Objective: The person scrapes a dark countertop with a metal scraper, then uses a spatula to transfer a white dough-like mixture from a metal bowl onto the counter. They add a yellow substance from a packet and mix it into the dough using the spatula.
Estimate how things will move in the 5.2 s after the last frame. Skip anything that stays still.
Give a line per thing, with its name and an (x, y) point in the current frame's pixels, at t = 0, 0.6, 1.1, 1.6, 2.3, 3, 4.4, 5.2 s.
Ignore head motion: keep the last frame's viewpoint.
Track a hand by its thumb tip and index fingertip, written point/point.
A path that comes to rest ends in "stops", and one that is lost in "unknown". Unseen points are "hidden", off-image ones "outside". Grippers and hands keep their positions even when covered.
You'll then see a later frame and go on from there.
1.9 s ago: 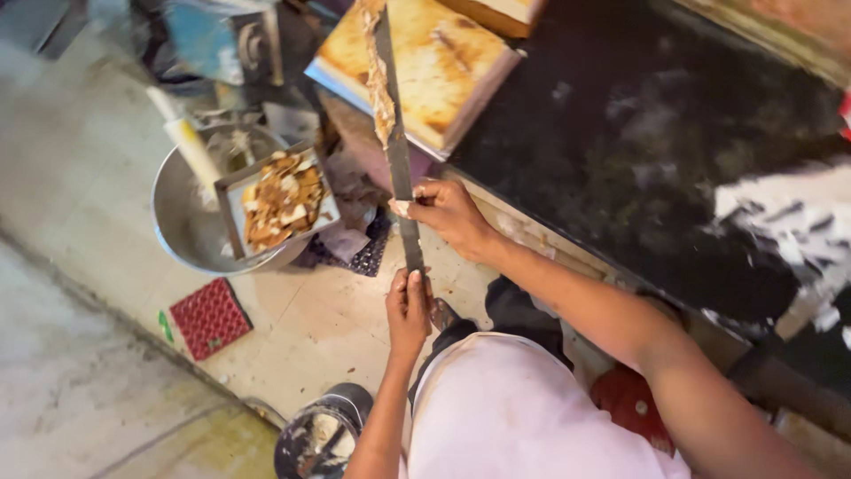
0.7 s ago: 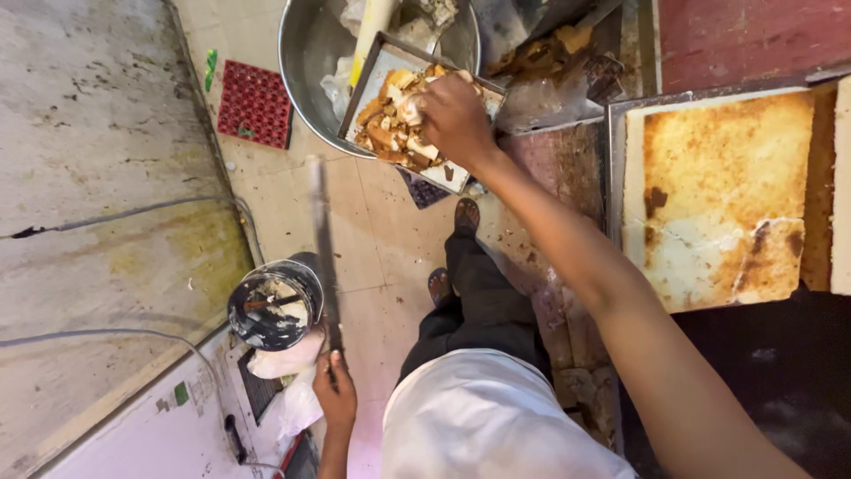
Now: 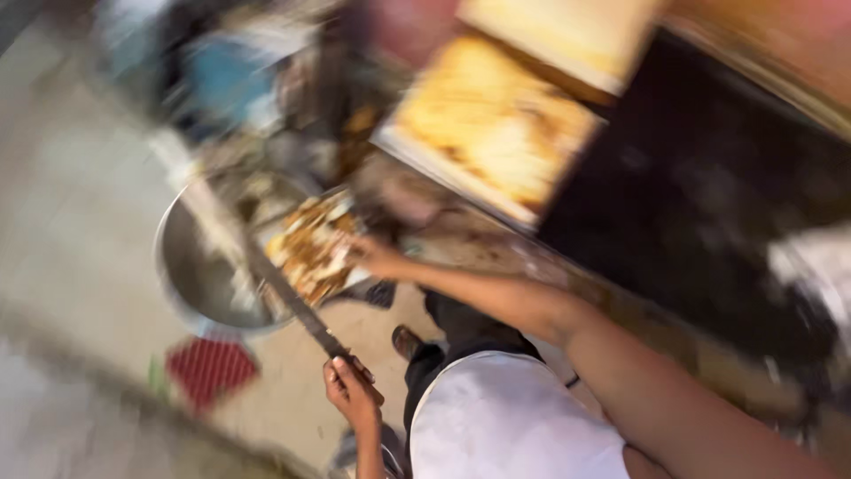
long knife with wooden handle: (266, 270) (750, 315) outside outside stops
browned cake slab on silver board: (489, 129) (489, 129) (489, 129) (489, 129) (444, 116) (529, 159) (568, 181) (587, 162)
left hand: (339, 362)/(351, 362) (577, 343)/(579, 334) (640, 299)/(634, 289) (477, 223)/(482, 231) (366, 55)/(364, 78) (439, 133)/(436, 148) (529, 103)/(524, 84) (584, 165)/(579, 124)
right hand: (340, 260)/(331, 251) (713, 342)/(710, 325) outside (837, 314)/outside (536, 193)/(546, 178) (590, 230)/(621, 214) (675, 161)/(689, 143) (674, 178)/(691, 158)

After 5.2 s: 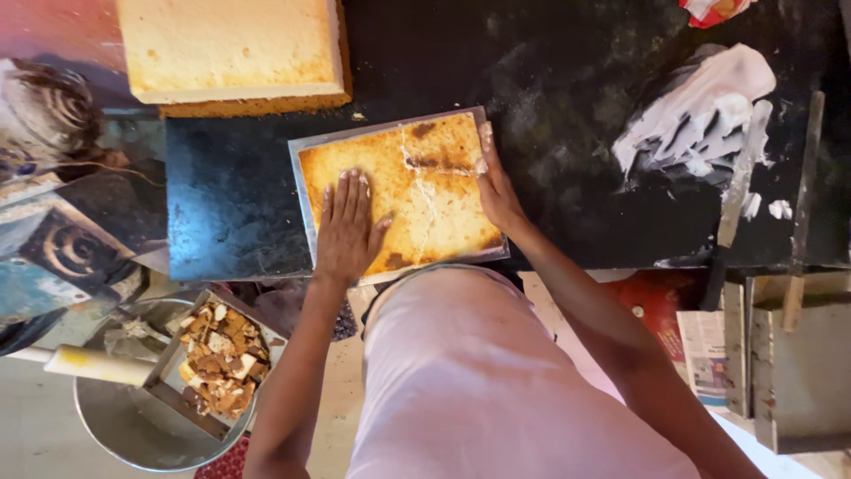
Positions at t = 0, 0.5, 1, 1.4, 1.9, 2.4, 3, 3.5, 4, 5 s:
left hand: (387, 215)/(361, 175) (224, 186)/(185, 171) (290, 195)/(281, 171) (317, 170)/(312, 145) (317, 326)/(323, 300) (267, 312)/(259, 309) (380, 266)/(375, 235) (306, 313)/(238, 288) (380, 283)/(358, 247) (625, 254)/(637, 228)
right hand: (484, 163)/(490, 129) (535, 178)/(542, 151) (555, 185)/(572, 155) (558, 184)/(577, 157) (555, 180)/(571, 152) (503, 179)/(524, 138) (464, 113)/(471, 96) (322, 279)/(304, 248) (356, 311)/(344, 258) (784, 270)/(790, 244)

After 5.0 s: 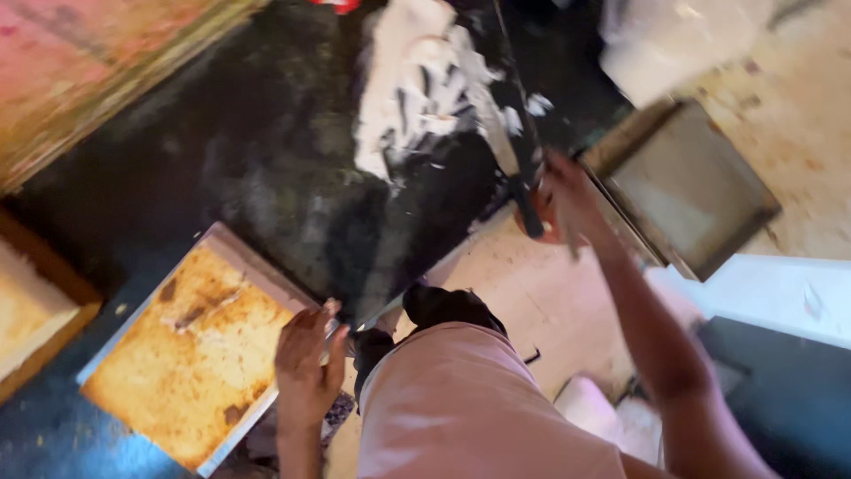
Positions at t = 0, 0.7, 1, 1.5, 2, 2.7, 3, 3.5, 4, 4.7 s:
long knife with wooden handle: (528, 113) (312, 264) (296, 320) (389, 321) (542, 133) (551, 139) stops
browned cake slab on silver board: (193, 346) (193, 346) (193, 346) (193, 346) (193, 346) (193, 346) (209, 420) (161, 466) outside outside
icing spatula with black handle: (495, 133) (495, 133) (495, 133) (495, 133) (495, 133) (538, 153) (541, 200) (458, 203) (323, 320) (431, 452)
left hand: (343, 326)/(332, 303) (407, 367)/(406, 354) (388, 423)/(368, 391) (343, 444)/(328, 415) (390, 370)/(379, 345) (412, 348)/(395, 334) (326, 323)/(302, 309) (279, 375)/(252, 361) (318, 417)/(299, 412) outside
right hand: (544, 180)/(534, 155) (348, 315)/(333, 309) (336, 346)/(322, 335) (416, 332)/(419, 299) (535, 145)/(553, 120) (546, 207)/(548, 190) (570, 238)/(556, 225) (474, 255)/(456, 221) (389, 395)/(342, 354) outside

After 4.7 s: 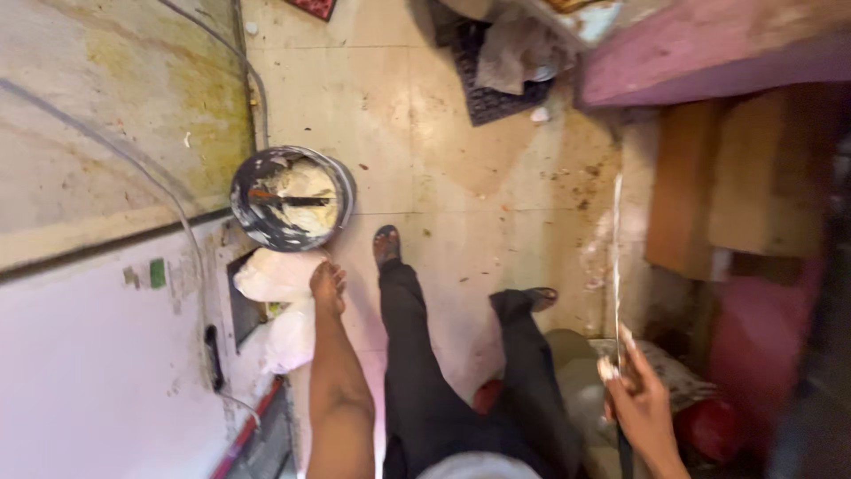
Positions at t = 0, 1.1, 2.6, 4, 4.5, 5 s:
icing spatula with black handle: (618, 326) (574, 351) outside outside outside outside
dark bucket of white cream: (293, 198) (319, 193) outside outside outside outside
left hand: (325, 253)/(331, 255) (338, 215)/(341, 204) outside outside outside outside
right hand: (601, 372)/(620, 328) (569, 379)/(575, 366) outside outside outside outside

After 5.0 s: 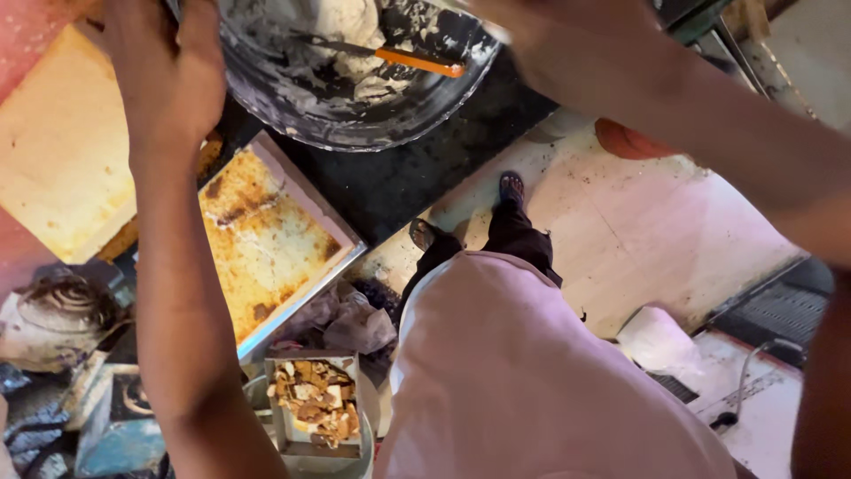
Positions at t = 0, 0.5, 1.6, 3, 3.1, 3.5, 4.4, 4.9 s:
icing spatula with black handle: (489, 27) hidden (451, 64) hidden hidden (340, 1) outside outside
dark bucket of white cream: (346, 47) (347, 43) outside (356, 10) (339, 17) (345, 22) outside outside
left hand: outside (242, 59)/outside (239, 42)/outside (275, 55)/outside (263, 66)/outside (270, 82)/(187, 11) (281, 11)/outside (280, 16)/outside

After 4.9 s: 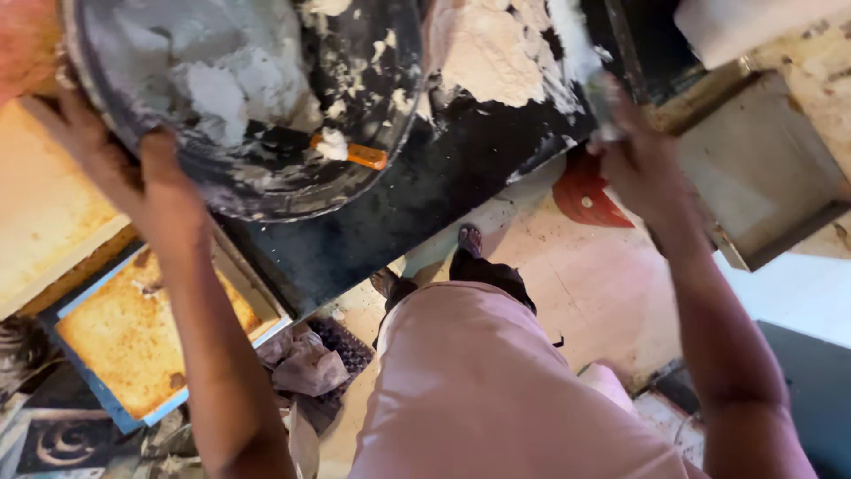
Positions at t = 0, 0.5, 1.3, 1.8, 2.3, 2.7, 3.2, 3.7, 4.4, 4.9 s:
icing spatula with black handle: (592, 73) (276, 60) (212, 109) (494, 106) (564, 82) (355, 109) (263, 48) (281, 118) (518, 79) (367, 90)
dark bucket of white cream: (246, 87) (223, 105) (195, 83) (219, 64) (221, 69) (219, 86) (202, 101) (200, 100) (203, 65) (200, 89)
left hand: (167, 145)/(74, 97) (159, 157)/(84, 99) (122, 158)/(47, 110) (150, 154)/(70, 117) (160, 160)/(75, 127) (144, 169)/(56, 121) (146, 182)/(63, 127) (140, 180)/(62, 126) (152, 171)/(69, 141) (133, 179)/(47, 139)
right hand: (605, 141)/(596, 93) (322, 75)/(259, 48) (217, 118)/(199, 81) (532, 151)/(522, 103) (582, 126)/(573, 84) (450, 130)/(375, 91) (292, 58)/(246, 39) (303, 135)/(266, 96) (536, 123)/(535, 89) (463, 112)/(398, 69)

